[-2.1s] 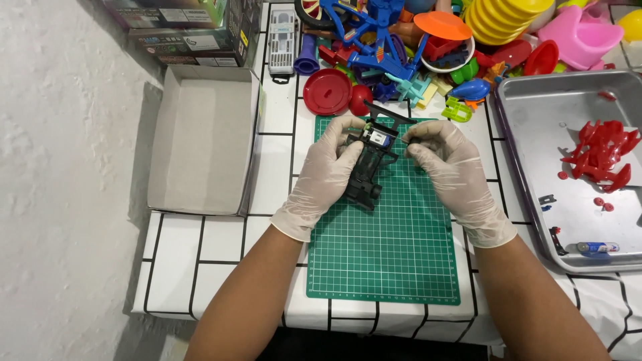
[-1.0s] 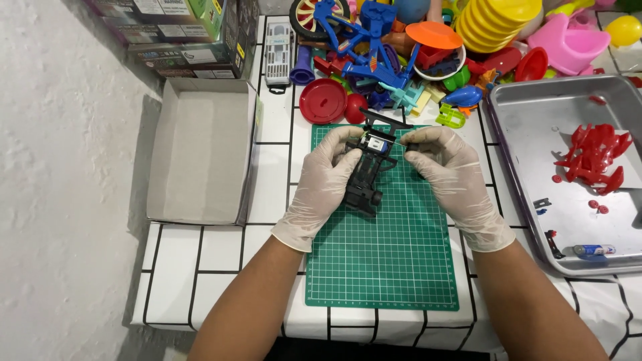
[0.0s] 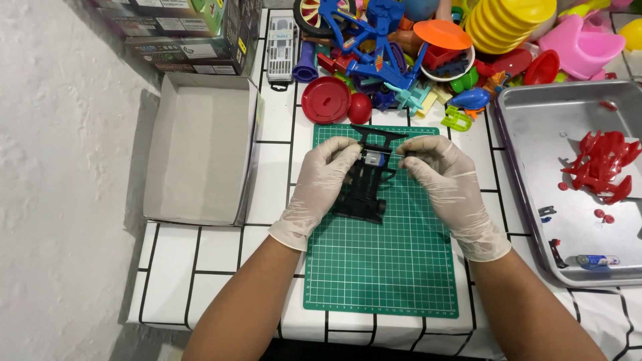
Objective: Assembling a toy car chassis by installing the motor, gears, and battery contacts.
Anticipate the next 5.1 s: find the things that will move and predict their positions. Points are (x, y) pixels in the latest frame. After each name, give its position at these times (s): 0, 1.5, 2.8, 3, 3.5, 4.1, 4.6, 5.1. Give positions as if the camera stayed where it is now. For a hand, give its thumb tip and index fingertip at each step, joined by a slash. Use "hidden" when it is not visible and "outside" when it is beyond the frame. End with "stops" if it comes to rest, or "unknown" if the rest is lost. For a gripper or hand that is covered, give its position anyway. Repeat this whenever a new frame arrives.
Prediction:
black toy car chassis with motor: (368, 174) (373, 174) (366, 171) (365, 172) (375, 177) (377, 175) (360, 203) (376, 118)
small black wheel with metal axle: (409, 154) (410, 151) (408, 157) (407, 160) (411, 160) (410, 158) (394, 206) (384, 163)
left hand: (360, 148)/(363, 147) (362, 150)/(361, 140) (362, 143)/(364, 127) (360, 145)/(362, 129) (372, 150)/(372, 130) (375, 154)/(374, 142) (373, 187)/(371, 165) (302, 136)/(335, 108)
right hand: (404, 158)/(406, 146) (406, 157)/(410, 138) (403, 164)/(409, 147) (402, 165)/(408, 149) (406, 162)/(412, 146) (403, 161)/(410, 148) (387, 177)/(387, 177) (406, 150)/(415, 138)

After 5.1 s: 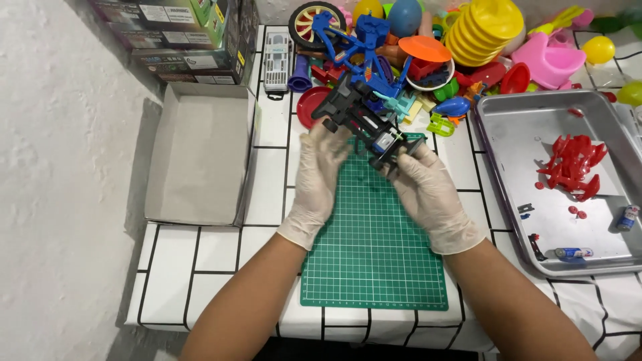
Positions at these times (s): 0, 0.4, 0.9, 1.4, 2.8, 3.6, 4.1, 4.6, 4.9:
black toy car chassis with motor: (367, 122) (328, 146) (333, 150) (342, 154) (348, 156) (349, 157) (350, 159) stops
small black wheel: (396, 198) (396, 198) (419, 177) (388, 170) (380, 177) (376, 180) stops
left hand: (299, 138)/(329, 114) (331, 138)/(349, 125) (329, 136)/(354, 128) (347, 145)/(365, 138) (351, 143)/(371, 139) (355, 150)/(368, 149) (362, 151)/(374, 151) stops
right hand: (395, 151)/(402, 140) (347, 194)/(350, 176) (410, 190)/(410, 173) (382, 179)/(377, 152) (376, 185)/(376, 167) (372, 188)/(372, 170) (377, 188)/(376, 171) (373, 188)/(372, 173) (371, 187)/(371, 175)

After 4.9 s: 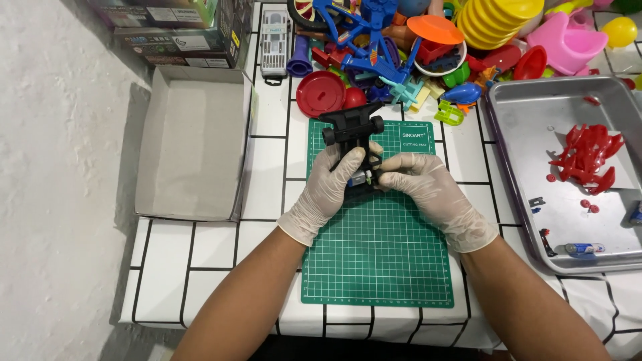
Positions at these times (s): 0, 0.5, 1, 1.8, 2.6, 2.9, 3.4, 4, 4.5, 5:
black toy car chassis with motor: (357, 153) (352, 148) (351, 153) (351, 155) (353, 158) (353, 159) (352, 159) (356, 155) (351, 142) (347, 144)
small black wheel: (377, 176) (383, 162) (383, 170) (379, 169) (379, 170) (377, 174) (380, 175) (377, 173) (373, 170) (373, 167)
left hand: (371, 144)/(382, 145) (367, 140)/(377, 137) (370, 136)/(375, 142) (376, 138)/(375, 148) (377, 141)/(378, 151) (380, 144)/(380, 150) (374, 143)/(375, 146) (378, 138)/(379, 142) (380, 126)/(378, 140) (374, 126)/(373, 135)
right hand: (376, 180)/(376, 168) (380, 167)/(381, 149) (394, 156)/(380, 158) (376, 171)/(369, 161) (386, 166)/(378, 179) (373, 176)/(368, 169) (385, 167)/(378, 180) (382, 167)/(378, 179) (366, 190)/(372, 172) (371, 189)/(379, 179)

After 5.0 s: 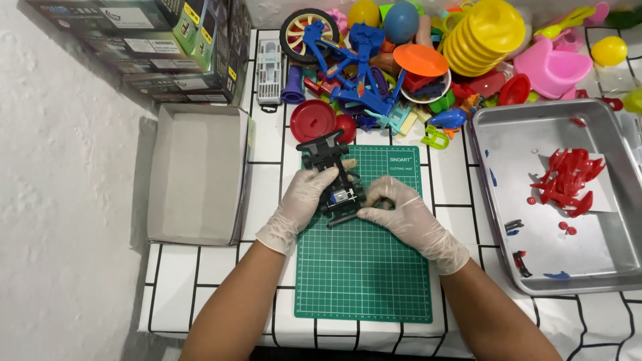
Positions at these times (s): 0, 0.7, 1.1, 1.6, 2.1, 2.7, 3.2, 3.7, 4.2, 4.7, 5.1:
left hand: (356, 164)/(357, 170) (358, 167)/(359, 175) (359, 169)/(358, 183) (360, 174)/(357, 186) (366, 174)/(363, 187) (360, 172)/(362, 181) (363, 174)/(361, 187) (361, 174)/(358, 187) (358, 175)/(359, 188) (361, 167)/(360, 181) (339, 171)/(357, 155)
right hand: (358, 215)/(366, 205) (355, 217)/(358, 187) (358, 213)/(362, 196) (359, 214)/(362, 200) (357, 216)/(361, 201) (358, 210)/(360, 201) (354, 214)/(356, 195) (356, 216)/(355, 190) (362, 201)/(363, 207) (360, 212)/(360, 188) (363, 206)/(360, 202)

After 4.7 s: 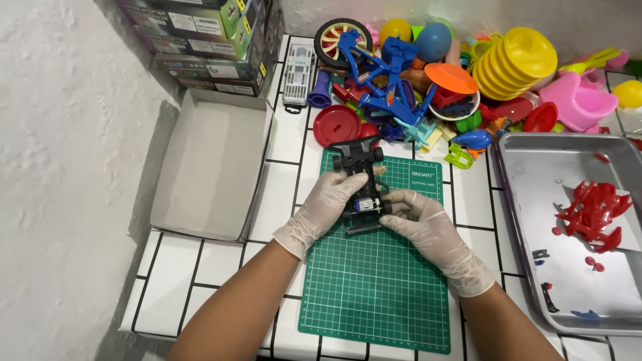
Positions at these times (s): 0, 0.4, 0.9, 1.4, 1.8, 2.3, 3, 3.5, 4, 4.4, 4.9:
black toy car chassis with motor: (361, 187) (364, 178) (386, 212) (387, 215) (386, 217) (385, 217) (384, 217) (385, 222) (381, 218) (384, 220) (368, 182)
small black wheel with metal axle: hidden (345, 205) (364, 234) (365, 237) hidden hidden hidden hidden hidden hidden (348, 205)
small black wheel: (387, 207) (389, 201) (402, 240) (400, 244) (396, 249) (393, 252) (394, 251) (396, 254) (390, 251) (393, 253) (389, 207)
left hand: (392, 169)/(388, 185) (369, 170)/(387, 157) (388, 205)/(404, 196) (388, 210)/(403, 198) (388, 212)/(407, 200) (387, 213)/(405, 202) (393, 214)/(411, 203) (392, 210)/(405, 219) (385, 203)/(388, 214) (389, 209)/(398, 217) (362, 200)/(371, 174)
right hand: (378, 223)/(379, 198) (382, 216)/(379, 211) (396, 199)/(400, 168) (398, 199)/(399, 169) (403, 202)/(403, 171) (396, 200)/(401, 172) (400, 200)/(401, 167) (398, 200)/(402, 171) (403, 207)/(400, 170) (405, 203)/(401, 169) (425, 188)/(421, 179)

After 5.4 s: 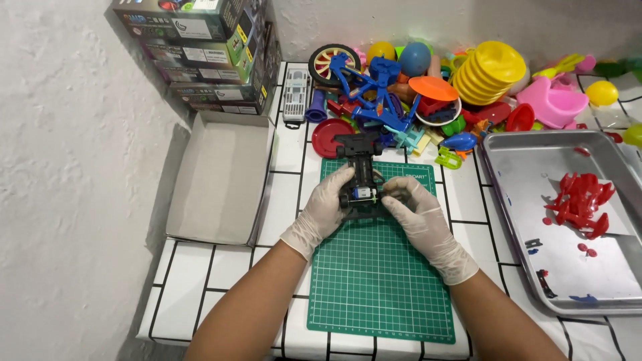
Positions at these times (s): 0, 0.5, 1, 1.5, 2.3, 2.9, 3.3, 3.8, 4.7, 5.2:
right hand: (382, 198)/(384, 185) (384, 200)/(383, 183) (386, 204)/(385, 187) (386, 203)/(386, 188) (382, 197)/(375, 191) stops

